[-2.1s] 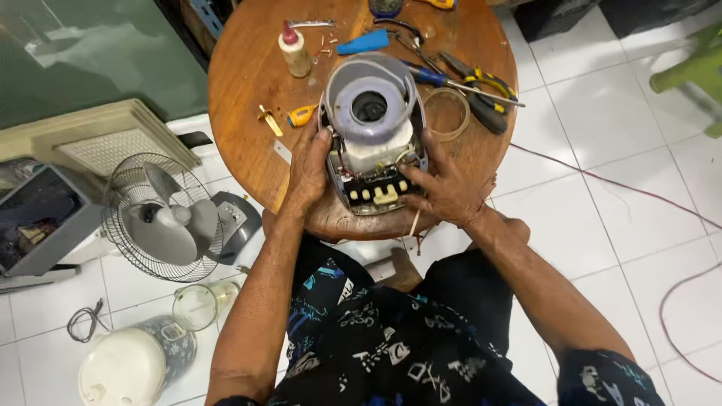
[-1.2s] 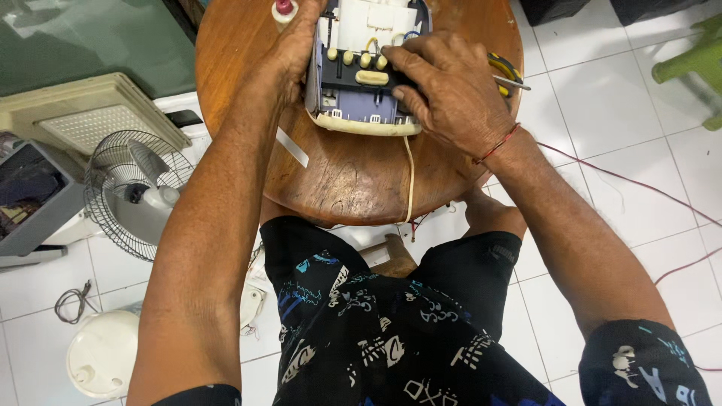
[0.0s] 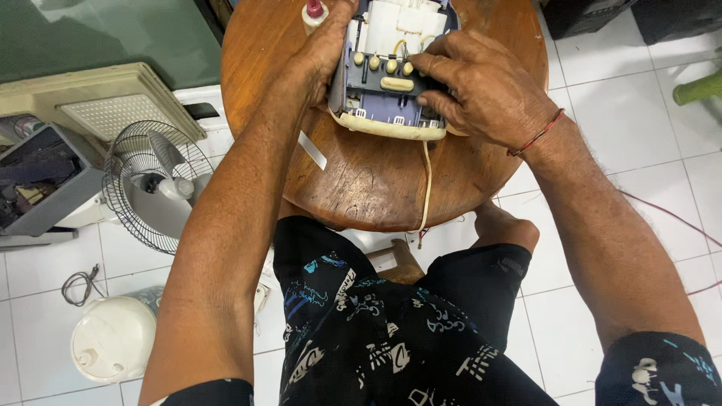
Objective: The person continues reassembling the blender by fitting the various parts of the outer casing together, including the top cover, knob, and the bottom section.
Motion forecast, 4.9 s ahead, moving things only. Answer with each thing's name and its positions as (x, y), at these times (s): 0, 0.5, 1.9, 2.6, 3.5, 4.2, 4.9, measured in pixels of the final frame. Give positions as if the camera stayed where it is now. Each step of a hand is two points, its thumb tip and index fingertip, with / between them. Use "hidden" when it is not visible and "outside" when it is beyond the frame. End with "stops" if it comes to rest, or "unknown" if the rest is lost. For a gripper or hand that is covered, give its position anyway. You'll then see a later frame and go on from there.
lavender blender motor base: (395, 59) (401, 57) (399, 60) (399, 73) (387, 129) stops
left hand: outside/(380, 50) outside/(390, 46) outside/(390, 43) (364, 8)/(367, 46) (338, 123)/(343, 105) (352, 193)/(362, 175) (369, 201)/(363, 176)
right hand: (421, 105)/(409, 62) (431, 98)/(428, 59) (411, 96)/(388, 67) (413, 115)/(381, 103) (384, 215)/(375, 204) (399, 207)/(386, 193) (450, 202)/(466, 183)

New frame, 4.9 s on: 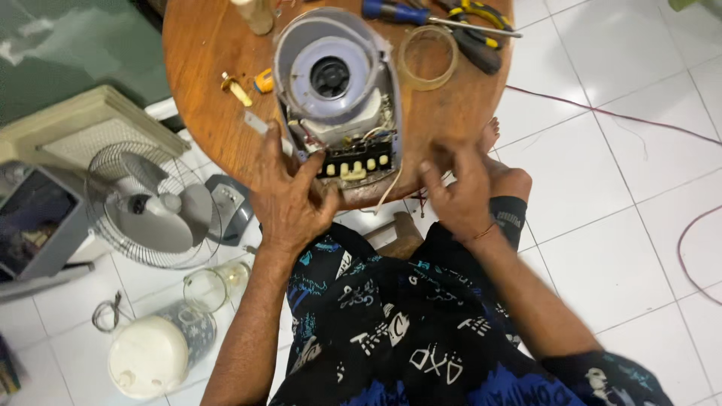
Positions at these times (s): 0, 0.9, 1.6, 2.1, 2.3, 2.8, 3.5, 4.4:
lavender blender motor base: (338, 99) (337, 102) (336, 100) (338, 104) (336, 99) (344, 100) (338, 28) (324, 26)
left hand: (338, 184)/(325, 159) (345, 183)/(324, 158) (342, 176)/(329, 157) (338, 172)/(330, 154) (336, 172)/(329, 152) (355, 195)/(282, 118) (313, 85)/(268, 41) (256, 74)/(256, 33)
right hand: (422, 168)/(434, 144) (407, 177)/(408, 163) (389, 159)/(382, 150) (398, 165)/(388, 157) (393, 169)/(384, 155) (391, 171)/(395, 126) (397, 60)/(386, 24) (371, 93)/(371, 40)

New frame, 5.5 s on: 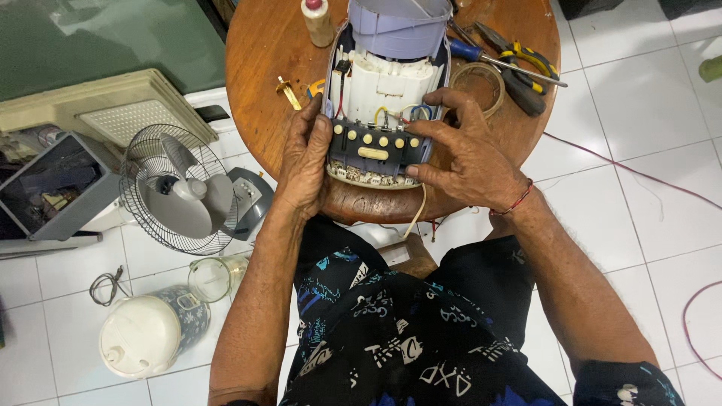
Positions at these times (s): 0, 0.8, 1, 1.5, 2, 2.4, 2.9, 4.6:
lavender blender motor base: (386, 92) (382, 105) (379, 108) (378, 107) (379, 110) (381, 109) (383, 110) (383, 115)
left hand: (322, 125)/(321, 103) (359, 165)/(321, 130) (357, 170)/(323, 134) (354, 157)/(314, 130) (358, 166)/(318, 135) (356, 165)/(319, 133) (357, 171)/(316, 142) (291, 203)/(289, 204)
right hand: (410, 176)/(410, 131) (418, 181)/(409, 160) (415, 183)/(407, 162) (412, 180)/(406, 159) (415, 175)/(406, 156) (414, 176)/(412, 156) (417, 185)/(423, 156) unknown

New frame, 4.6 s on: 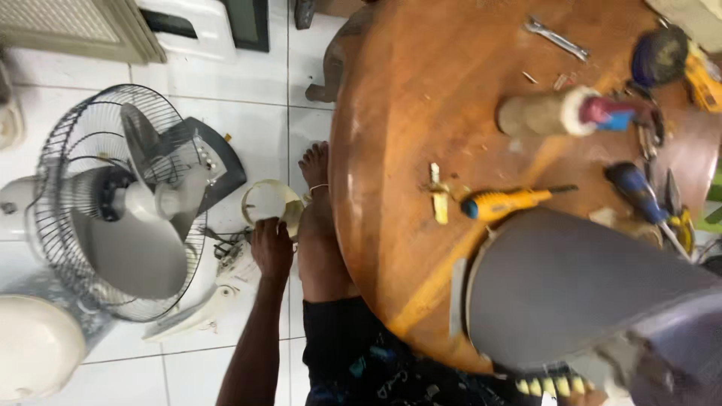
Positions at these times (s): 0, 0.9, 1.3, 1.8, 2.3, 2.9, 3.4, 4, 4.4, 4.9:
cream blender top cover: (274, 210) outside outside outside (425, 223) (459, 283) (475, 206) (484, 208) stops
small yellowed plastic lever with spring: (438, 193) (438, 193) (426, 214) (577, 325) outside outside outside outside outside (581, 373)
left hand: (284, 229)/(280, 228) outside outside outside (522, 216)/(480, 206) (500, 305)/(511, 268) (502, 246)/(512, 199) outside outside outside

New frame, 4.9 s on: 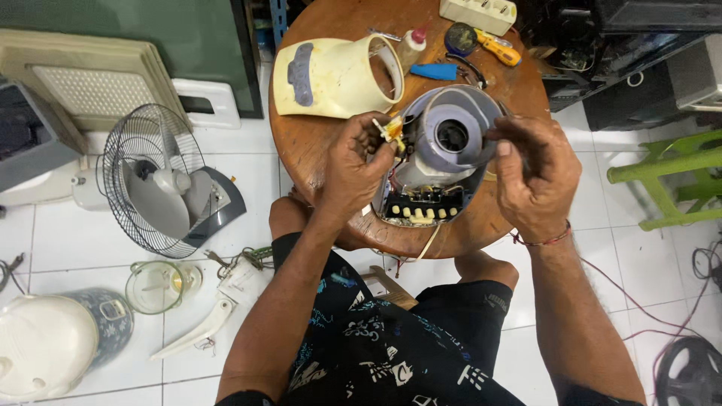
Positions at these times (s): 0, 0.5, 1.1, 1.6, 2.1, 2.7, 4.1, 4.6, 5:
small yellowed plastic lever with spring: (390, 131) (395, 138) (383, 139) (403, 140) (403, 137) (408, 164) (404, 148) stops
left hand: (395, 148)/(388, 121) (402, 156)/(397, 125) (391, 155)/(377, 136) (403, 157)/(400, 142) (404, 154)/(402, 141) (398, 167)/(394, 153) (410, 163)/(399, 145) (405, 165)/(400, 147) (401, 166)/(400, 143)
right hand: (505, 146)/(510, 129) (483, 160)/(485, 143) (486, 165)/(483, 153) (504, 168)/(498, 158) (502, 167)/(498, 158) (422, 198)/(419, 178) (455, 171)/(458, 147) (443, 172)/(445, 162) (446, 169)/(445, 156)

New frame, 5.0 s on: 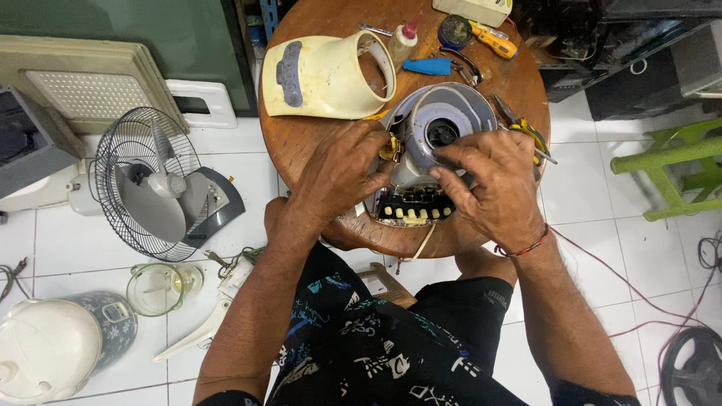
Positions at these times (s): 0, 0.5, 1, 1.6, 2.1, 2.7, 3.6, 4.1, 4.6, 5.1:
left hand: (392, 167)/(390, 143) (392, 169)/(379, 156) (398, 171)/(378, 160) (397, 159)/(389, 149) (401, 162)/(391, 146) (393, 169)/(386, 148) (394, 166)/(388, 144) (386, 163)/(378, 158) (384, 164)/(383, 151) (388, 170)/(374, 157)
right hand: (437, 170)/(435, 157) (397, 136)/(400, 145) (397, 135)/(404, 144) (401, 132)/(409, 136) (403, 127)/(402, 131) (403, 141)/(404, 136) (406, 131)/(398, 129) (409, 136)/(405, 132) (404, 136)/(397, 125) (409, 135)/(372, 84)

